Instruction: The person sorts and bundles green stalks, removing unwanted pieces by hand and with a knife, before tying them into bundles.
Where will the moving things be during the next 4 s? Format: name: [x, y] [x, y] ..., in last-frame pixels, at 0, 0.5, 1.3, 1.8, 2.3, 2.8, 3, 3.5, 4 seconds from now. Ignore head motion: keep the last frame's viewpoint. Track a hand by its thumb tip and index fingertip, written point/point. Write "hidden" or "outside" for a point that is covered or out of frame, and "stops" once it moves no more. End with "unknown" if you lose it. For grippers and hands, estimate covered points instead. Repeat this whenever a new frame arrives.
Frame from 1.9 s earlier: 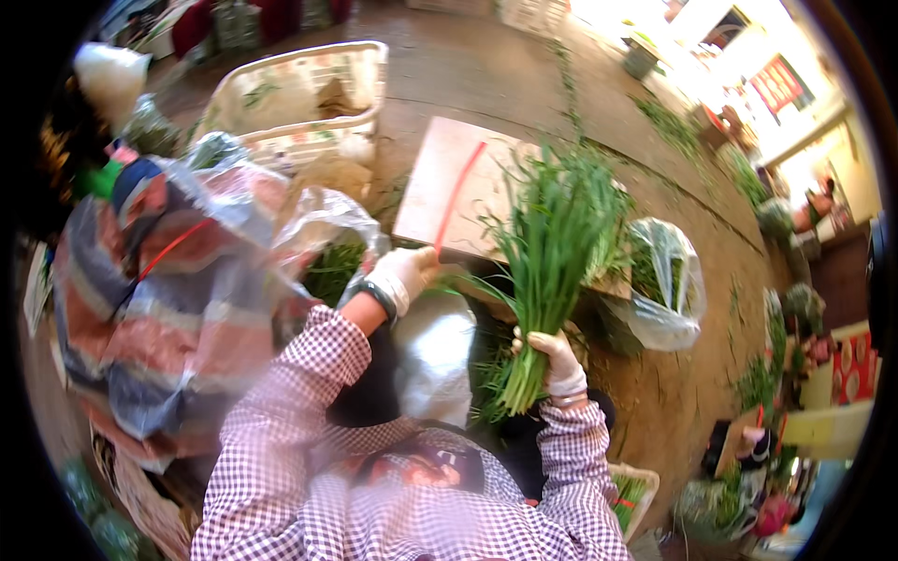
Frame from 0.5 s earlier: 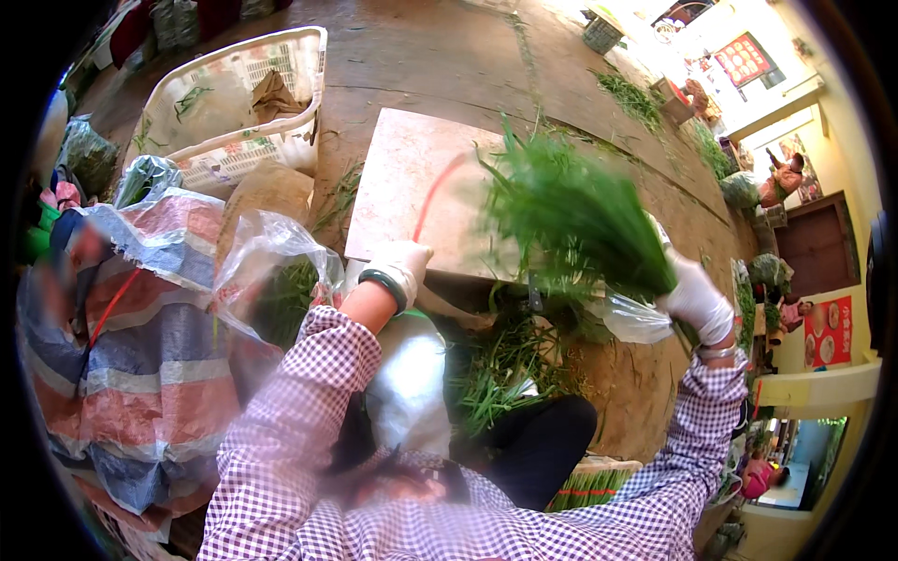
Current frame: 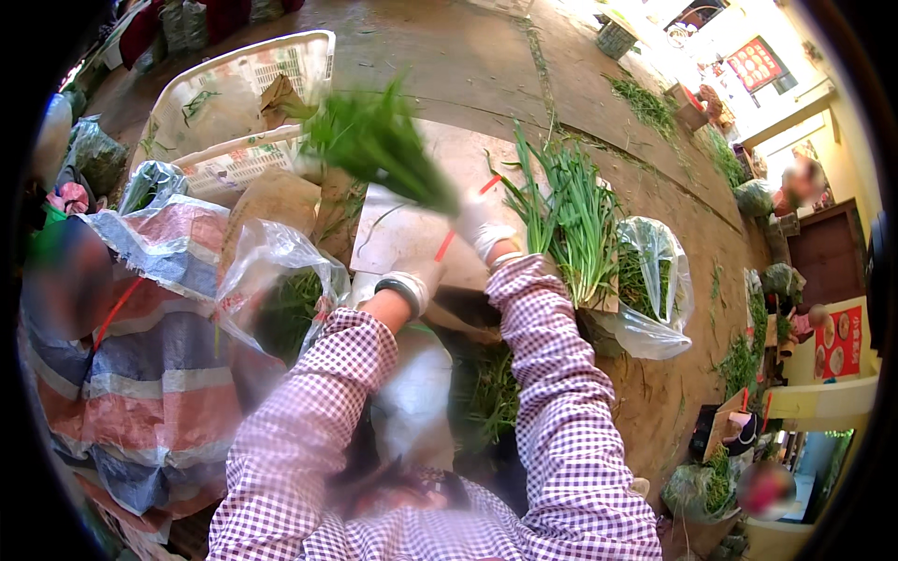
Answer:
bunch of trimmed green stalks: [382, 147] [398, 208] [395, 212] [380, 205] stops
red tie strip: [469, 208] [472, 176] stops
left hand: [433, 278]/[430, 276] [434, 276]/[430, 275] [442, 251]/[457, 191] [441, 256]/[458, 190] unknown
right hand: [457, 209]/[457, 191] [436, 245]/[436, 192] [507, 238]/[512, 236] [521, 262]/[519, 262] [472, 231]/[474, 222] [482, 229]/[485, 223] [481, 232]/[483, 223] [472, 225]/[474, 222] [493, 359]/[496, 357]

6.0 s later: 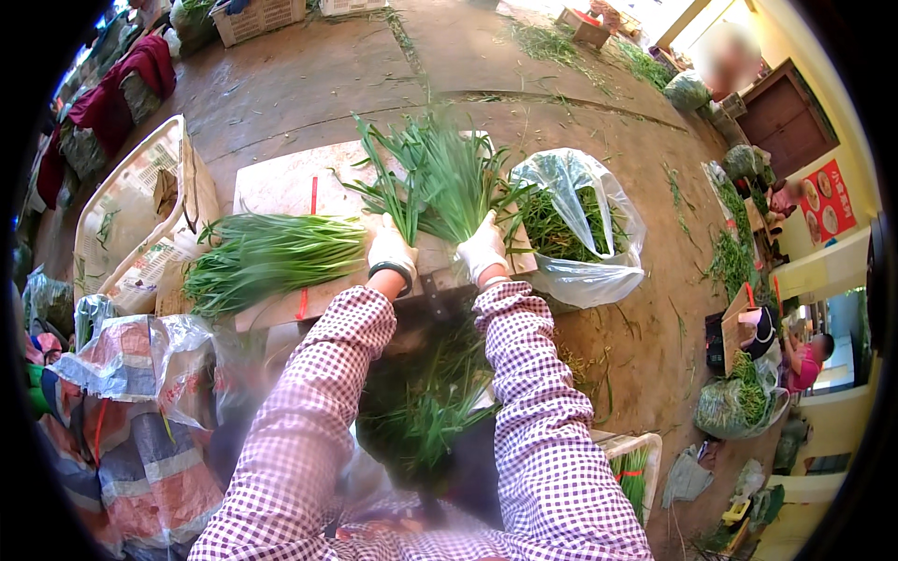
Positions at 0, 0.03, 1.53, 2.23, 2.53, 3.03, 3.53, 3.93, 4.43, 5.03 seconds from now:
bunch of long leafy green stalks: [446, 185] [440, 185] [479, 225] [457, 164] [448, 151] [423, 150] [392, 149] [375, 155] [281, 344] [246, 393]
single green stalk: hidden hidden hidden hidden hidden [490, 203] [547, 244] [582, 258] [505, 153] hidden
left hand: [407, 246]/[382, 221] [399, 245]/[376, 224] [478, 287]/[480, 279] [463, 242]/[466, 217] [466, 204]/[456, 181] [449, 198]/[442, 187] [431, 191]/[418, 169] [415, 188]/[406, 166] [333, 381]/[325, 357] [319, 415]/[313, 401]
right hand: [454, 246]/[491, 210] [452, 245]/[486, 210] [479, 233]/[462, 232] [479, 210]/[468, 190] [441, 243]/[447, 215] [508, 241]/[509, 234] [555, 277]/[549, 279] [574, 313]/[568, 301] [547, 244]/[541, 234] [345, 228]/[339, 218]

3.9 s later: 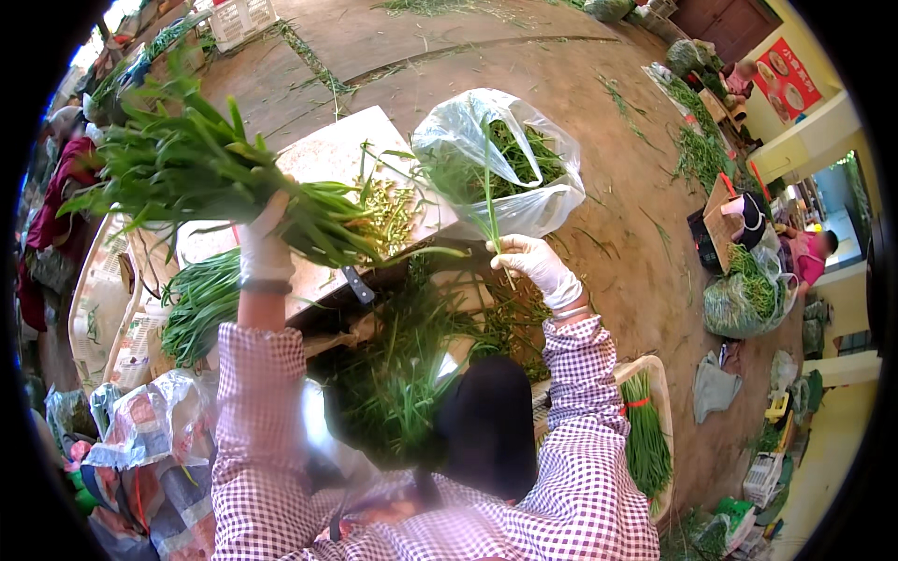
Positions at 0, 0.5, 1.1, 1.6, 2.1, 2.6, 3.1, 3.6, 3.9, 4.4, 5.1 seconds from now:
bunch of long leafy green stalks: [232, 185] [218, 363] [227, 413] [237, 325] [334, 136] [346, 130] [399, 153] [476, 233] [471, 281] [516, 295] [490, 286]
single green stalk: [490, 196] [339, 129] hidden hidden hidden hidden hidden hidden hidden hidden hidden
left hand: [280, 195]/[271, 178] [269, 388]/[260, 369] [278, 421]/[273, 410] [311, 354]/[305, 333] [354, 155]/[344, 134] [378, 169]/[347, 131] [318, 288]/[314, 269] [319, 328]/[371, 306] [378, 343]/[388, 334] [383, 384]/[379, 358] [406, 402]/[413, 383]
right hand: [497, 256]/[490, 245] [410, 199]/[403, 190] [266, 247]/[259, 239] [267, 400]/[225, 317] [319, 171]/[328, 102] [336, 129]/[339, 115] [398, 113]/[399, 112] [551, 165]/[538, 169] [553, 206]/[530, 217] [601, 216]/[585, 226] [578, 229]/[566, 229]

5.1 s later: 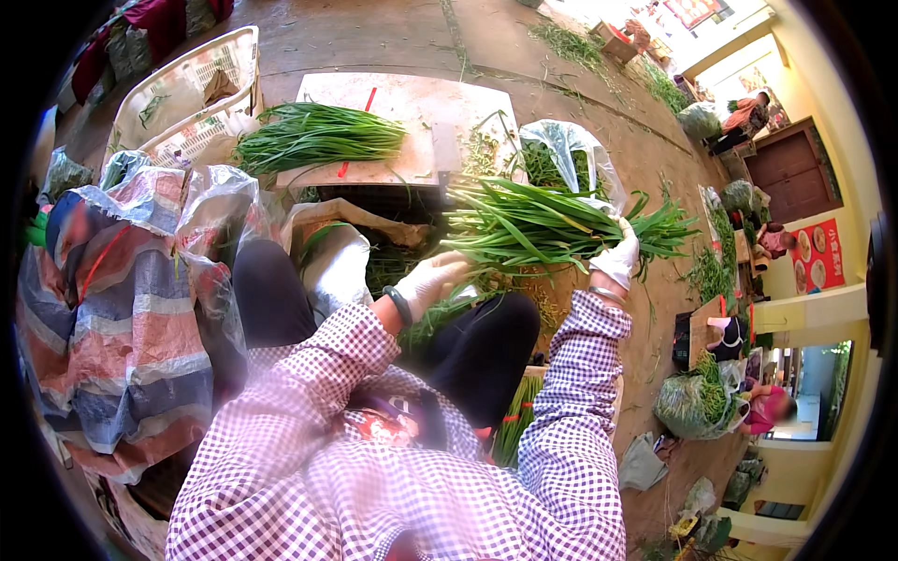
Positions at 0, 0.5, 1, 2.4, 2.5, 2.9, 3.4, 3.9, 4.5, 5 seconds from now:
bunch of long leafy green stalks: [554, 229] [557, 232] [541, 228] [552, 235] [552, 234] [534, 252] [538, 253] [553, 251] [552, 243] [550, 243]
left hand: [468, 266]/[472, 263] [452, 268]/[457, 276] [471, 286]/[483, 278] [439, 256]/[454, 244] [442, 247]/[461, 240] [455, 267]/[471, 246] [458, 269]/[468, 257] [434, 264]/[435, 264] [456, 262]/[453, 252] [452, 272]/[453, 282]

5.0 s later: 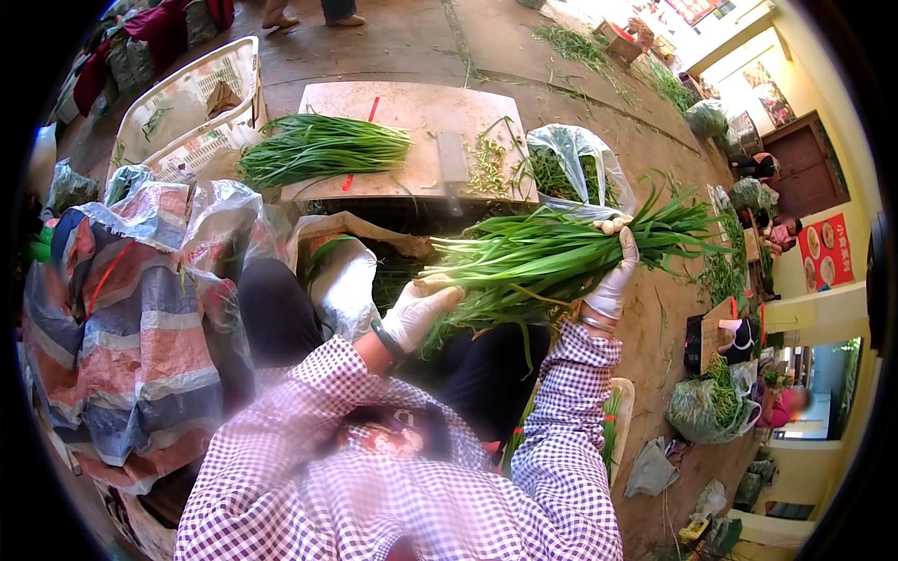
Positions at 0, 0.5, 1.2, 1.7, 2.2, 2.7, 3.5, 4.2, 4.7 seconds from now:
bunch of long leafy green stalks: [558, 257] [590, 259] [559, 261] [578, 267] [557, 269] [548, 260] [549, 265] [553, 265] [557, 274]
left hand: [459, 289]/[460, 299] [406, 302]/[404, 302] [457, 285]/[452, 284] [391, 305]/[386, 304] [440, 294]/[446, 284] [447, 274]/[447, 282] [462, 274]/[469, 274] [424, 251]/[459, 258] [411, 262]/[424, 267]
right hand: [626, 228]/[625, 223] [653, 239]/[653, 232] [611, 231]/[611, 223] [646, 238]/[645, 229] [634, 238]/[630, 233] [611, 227]/[603, 224] [622, 233]/[616, 228] [639, 243]/[639, 234] [650, 257]/[654, 251]

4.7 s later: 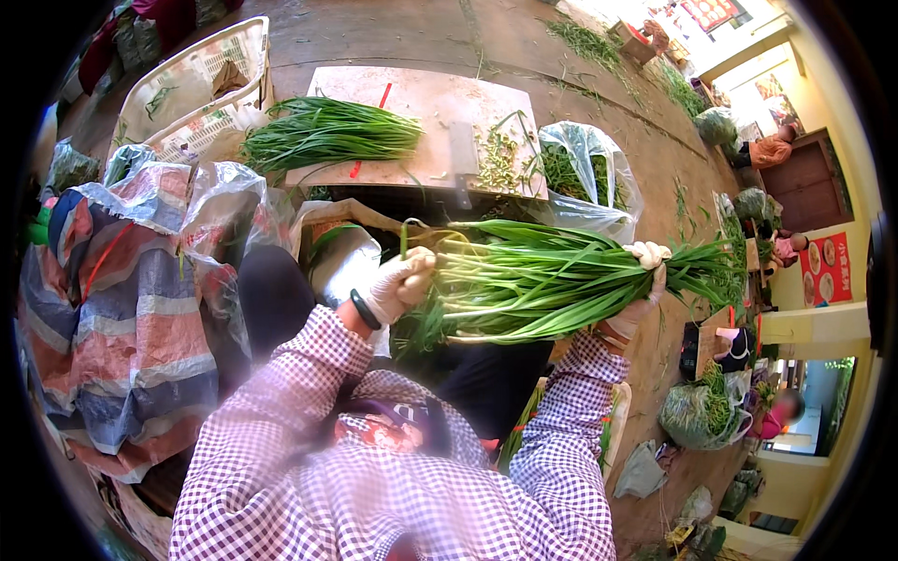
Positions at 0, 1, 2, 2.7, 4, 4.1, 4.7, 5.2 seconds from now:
bunch of long leafy green stalks: [568, 278] [585, 289] [565, 296] [557, 293] [569, 294] [570, 296] [549, 296] [537, 282]
left hand: [422, 257]/[434, 262] [432, 294]/[435, 270] [438, 281]/[451, 280] [460, 283]/[472, 284] [483, 296]/[486, 273] [471, 307]/[470, 297] [450, 279]/[485, 286] [437, 265]/[467, 269]
right hand: [663, 267]/[667, 262] [673, 279]/[676, 271] [672, 272]/[679, 262] [642, 259]/[645, 251] [653, 251]/[654, 244] [657, 253]/[658, 245] [627, 255]/[622, 255] [610, 249]/[604, 251]

